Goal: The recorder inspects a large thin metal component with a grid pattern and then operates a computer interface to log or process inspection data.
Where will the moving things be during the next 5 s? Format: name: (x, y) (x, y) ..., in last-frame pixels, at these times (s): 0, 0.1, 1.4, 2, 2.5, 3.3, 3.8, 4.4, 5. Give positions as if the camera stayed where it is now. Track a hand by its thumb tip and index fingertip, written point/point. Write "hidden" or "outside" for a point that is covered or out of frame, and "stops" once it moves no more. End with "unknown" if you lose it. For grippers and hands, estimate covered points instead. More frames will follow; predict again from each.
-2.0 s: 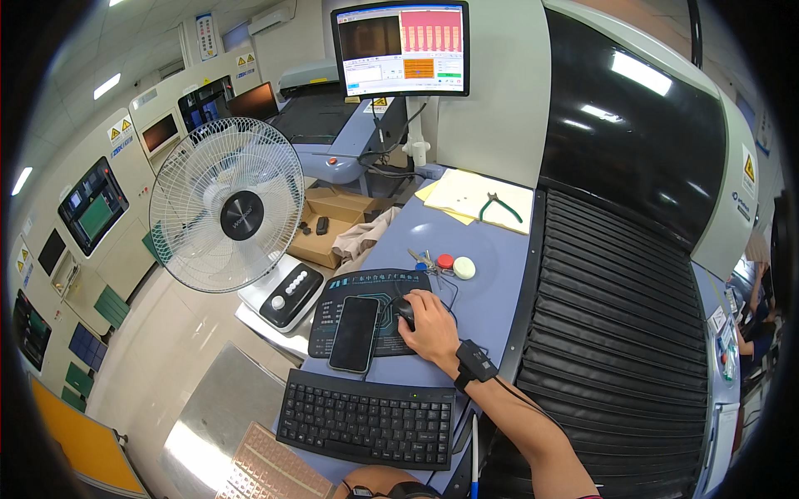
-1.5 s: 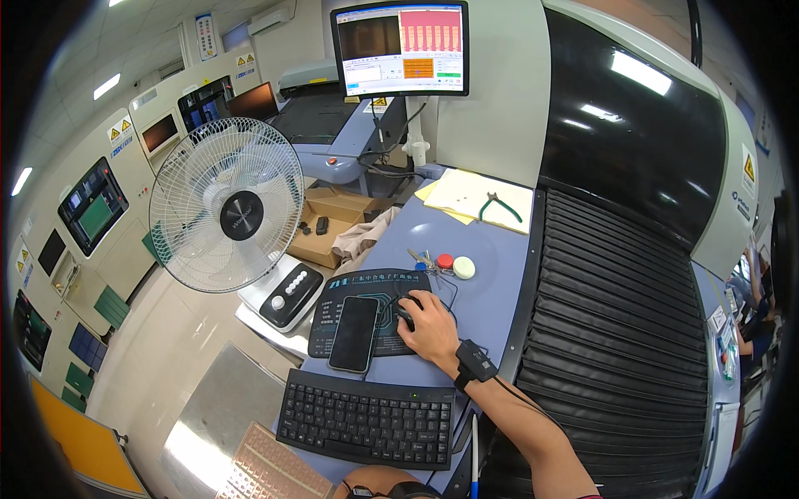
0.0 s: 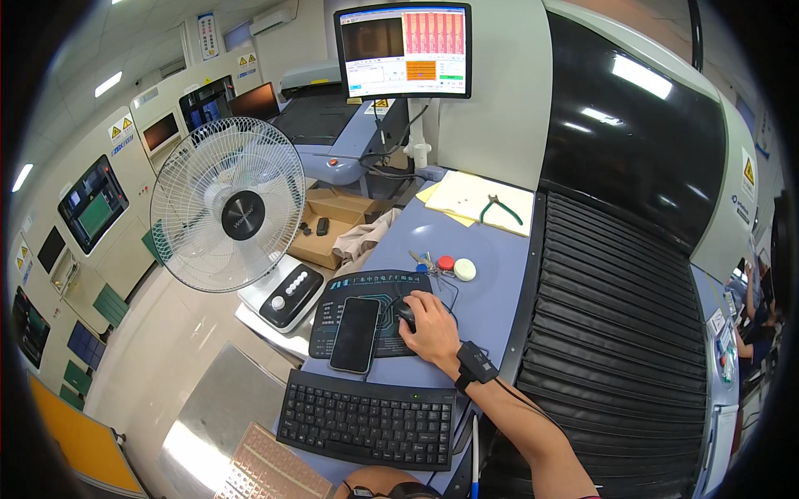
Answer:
large copper panel with striped grid pattern: hidden hidden hidden hidden (615, 273) (615, 273) (607, 383) (619, 377) (711, 382)
left hand: outside outside outside outside outside (472, 496)/(463, 480) (539, 478)/(534, 451) (538, 421)/(534, 400) (562, 463)/(567, 424)

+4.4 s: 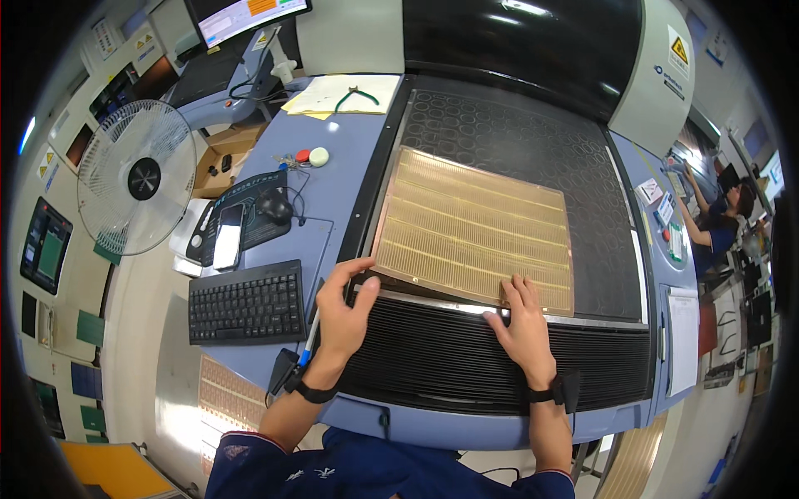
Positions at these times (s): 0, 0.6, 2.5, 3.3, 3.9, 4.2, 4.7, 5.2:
large copper panel with striped grid pattern: (477, 231) (572, 221) (450, 302) (442, 304) (433, 309) stops
left hand: (376, 282)/(372, 260) (400, 327)/(402, 282) (340, 386)/(393, 340) (333, 380)/(381, 348) (342, 406)/(389, 369) (342, 407)/(391, 367) (333, 408)/(388, 366) (331, 397)/(383, 353)
right hand: (491, 312)/(507, 283) (596, 339)/(597, 320) (524, 403)/(521, 372) (522, 406)/(517, 373) (528, 423)/(523, 381) (527, 421)/(522, 381) (524, 421)/(519, 387) (527, 429)/(526, 381)

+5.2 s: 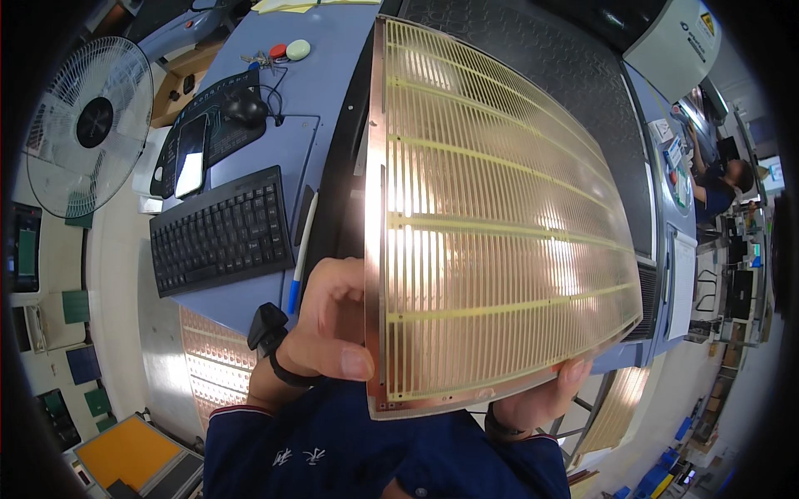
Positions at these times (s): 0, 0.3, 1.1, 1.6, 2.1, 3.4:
large copper panel with striped grid pattern: (507, 227) (516, 241) (515, 243) (514, 243) (513, 239) (465, 133)
left hand: (356, 368)/(414, 286) (354, 401)/(398, 344) (360, 401)/(402, 355) (360, 404)/(401, 356) (361, 403)/(415, 334) (438, 231)/(415, 188)
right hand: (576, 374)/(569, 315) (573, 391)/(563, 337) (566, 393)/(569, 332) (575, 390)/(568, 332) (573, 387)/(567, 325) (436, 186)/(449, 157)

